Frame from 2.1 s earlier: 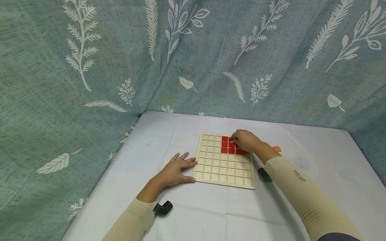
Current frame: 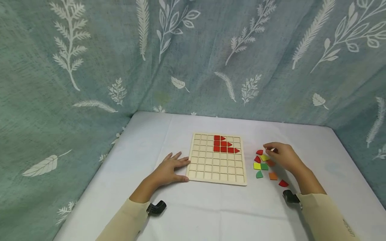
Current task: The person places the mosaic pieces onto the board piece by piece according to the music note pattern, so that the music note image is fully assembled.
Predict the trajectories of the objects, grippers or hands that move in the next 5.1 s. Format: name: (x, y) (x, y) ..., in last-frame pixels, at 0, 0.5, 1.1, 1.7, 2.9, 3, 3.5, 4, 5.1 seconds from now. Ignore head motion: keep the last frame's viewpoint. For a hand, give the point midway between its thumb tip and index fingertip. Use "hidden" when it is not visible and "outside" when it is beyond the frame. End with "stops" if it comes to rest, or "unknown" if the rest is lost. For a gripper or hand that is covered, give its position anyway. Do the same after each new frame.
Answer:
orange square tile: (267, 146) (267, 146) (267, 146) (267, 148) (258, 147) (255, 148) (248, 149) (232, 150) (218, 154)
right hand: (256, 149) (267, 155) (263, 147) (260, 148) (250, 148) (247, 149) (240, 149) (224, 151) (210, 154)

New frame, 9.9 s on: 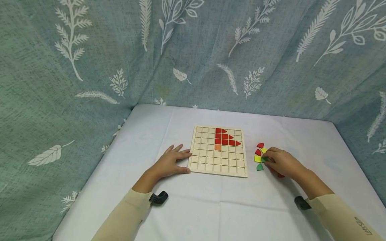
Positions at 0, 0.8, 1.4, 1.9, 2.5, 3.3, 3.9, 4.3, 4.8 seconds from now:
green square tile: (265, 159) (261, 153) (235, 153) (225, 152) (218, 152) stops
right hand: (256, 161) (251, 155) (226, 154) (217, 153) (210, 154) (208, 153) (208, 154) (207, 155) (229, 150)

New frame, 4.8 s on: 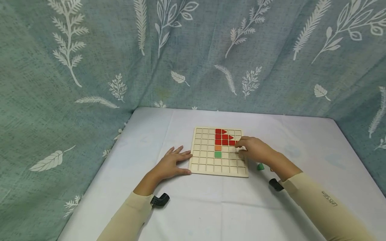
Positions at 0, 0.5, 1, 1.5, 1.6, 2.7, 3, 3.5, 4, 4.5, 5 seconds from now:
orange square tile: (273, 168) (273, 168) (273, 168) (273, 167) (273, 167) (239, 163) (231, 162) (222, 161) (219, 161) stops
right hand: (229, 151) (254, 154) (265, 169) (265, 169) (264, 169) (231, 164) (223, 163) (214, 162) (211, 161) stops

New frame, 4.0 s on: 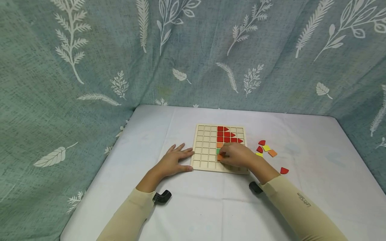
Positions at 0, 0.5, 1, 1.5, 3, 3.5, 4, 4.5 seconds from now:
right hand: (212, 159) (212, 159) (211, 159) (211, 159) (210, 161) (211, 161) (240, 151) (264, 160)

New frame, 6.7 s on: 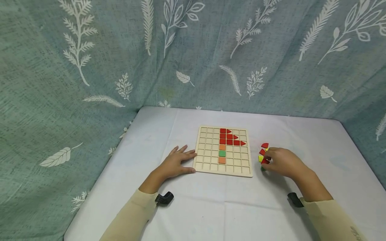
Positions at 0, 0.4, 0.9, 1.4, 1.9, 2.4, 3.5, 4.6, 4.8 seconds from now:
red quarter-circle tile: (265, 161) (251, 162) (234, 164) (226, 166) (222, 166) stops
right hand: (256, 164) (242, 165) (225, 166) (218, 168) (215, 169) stops

